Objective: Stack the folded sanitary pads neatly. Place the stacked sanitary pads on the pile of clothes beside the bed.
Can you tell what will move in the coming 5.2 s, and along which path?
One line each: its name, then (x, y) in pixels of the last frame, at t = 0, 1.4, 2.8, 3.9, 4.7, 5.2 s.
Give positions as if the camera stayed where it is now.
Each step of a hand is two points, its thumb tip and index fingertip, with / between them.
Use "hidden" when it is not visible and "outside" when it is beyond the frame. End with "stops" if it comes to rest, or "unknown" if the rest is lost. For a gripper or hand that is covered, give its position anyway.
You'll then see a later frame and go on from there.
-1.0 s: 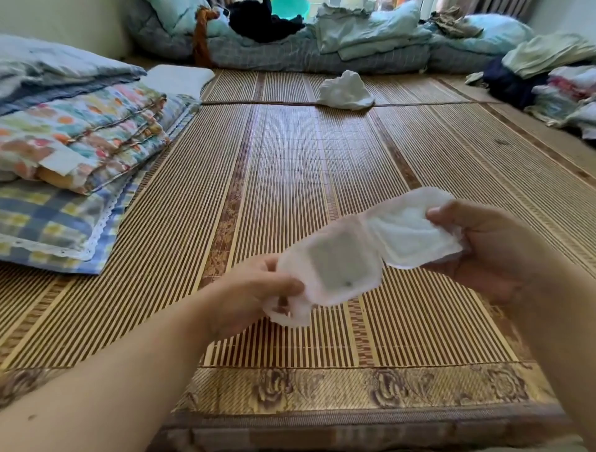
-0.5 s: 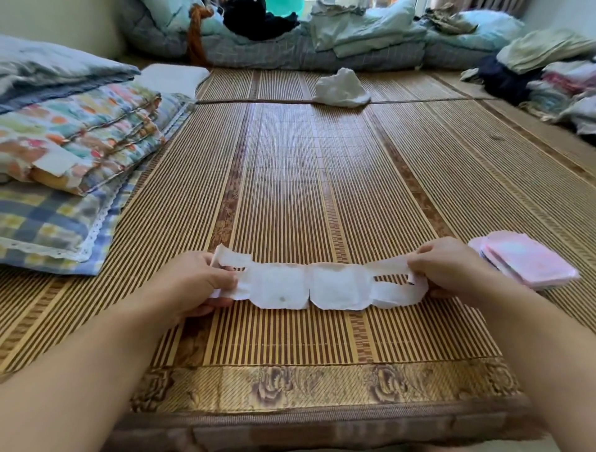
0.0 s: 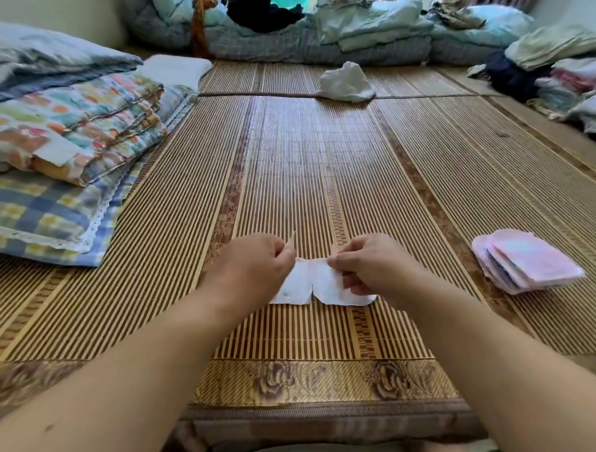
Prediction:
white and pink sanitary pad: (312, 281) (308, 276) (575, 168) hidden hidden hidden
stack of folded pink sanitary pads: (527, 260) (527, 260) (527, 260) (524, 262) (504, 264) (529, 239)
left hand: (292, 241)/(287, 268) (259, 254)/(259, 264) (467, 221)/(459, 196) (499, 255)/(470, 217) (465, 268)/(447, 226) (475, 277)/(480, 227)
right hand: (329, 259)/(331, 266) (357, 272)/(369, 264) outside (484, 266)/(505, 249) (470, 278)/(483, 245) (471, 258)/(499, 225)

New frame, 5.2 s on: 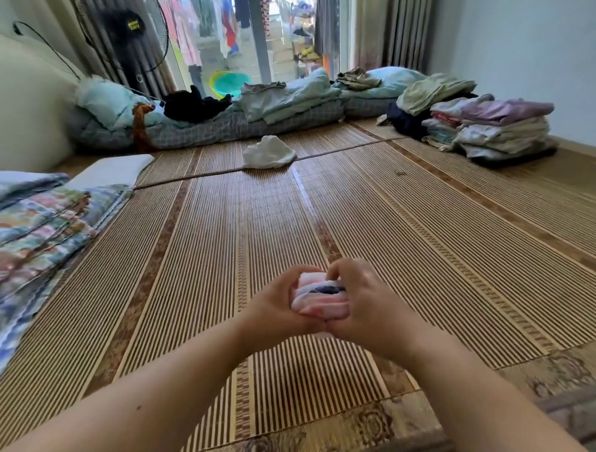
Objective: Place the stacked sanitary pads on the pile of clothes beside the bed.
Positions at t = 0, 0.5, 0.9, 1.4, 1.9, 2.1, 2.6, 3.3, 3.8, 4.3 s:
stack of folded pink sanitary pads: (320, 298) (258, 349) (254, 344) (38, 348) (68, 299) (116, 258) (4, 53) hidden hidden outside
left hand: (327, 330)/(328, 280) (269, 368)/(256, 322) (261, 364)/(258, 324) (89, 303)/(92, 250) (117, 310)/(116, 262) (152, 273)/(146, 246) (52, 112)/(66, 107) unknown
right hand: (310, 316)/(325, 282) (274, 386)/(269, 304) (272, 353)/(267, 308) (134, 279)/(104, 279) (123, 304)/(103, 271) (146, 274)/(136, 245) (55, 113)/(48, 84) unknown

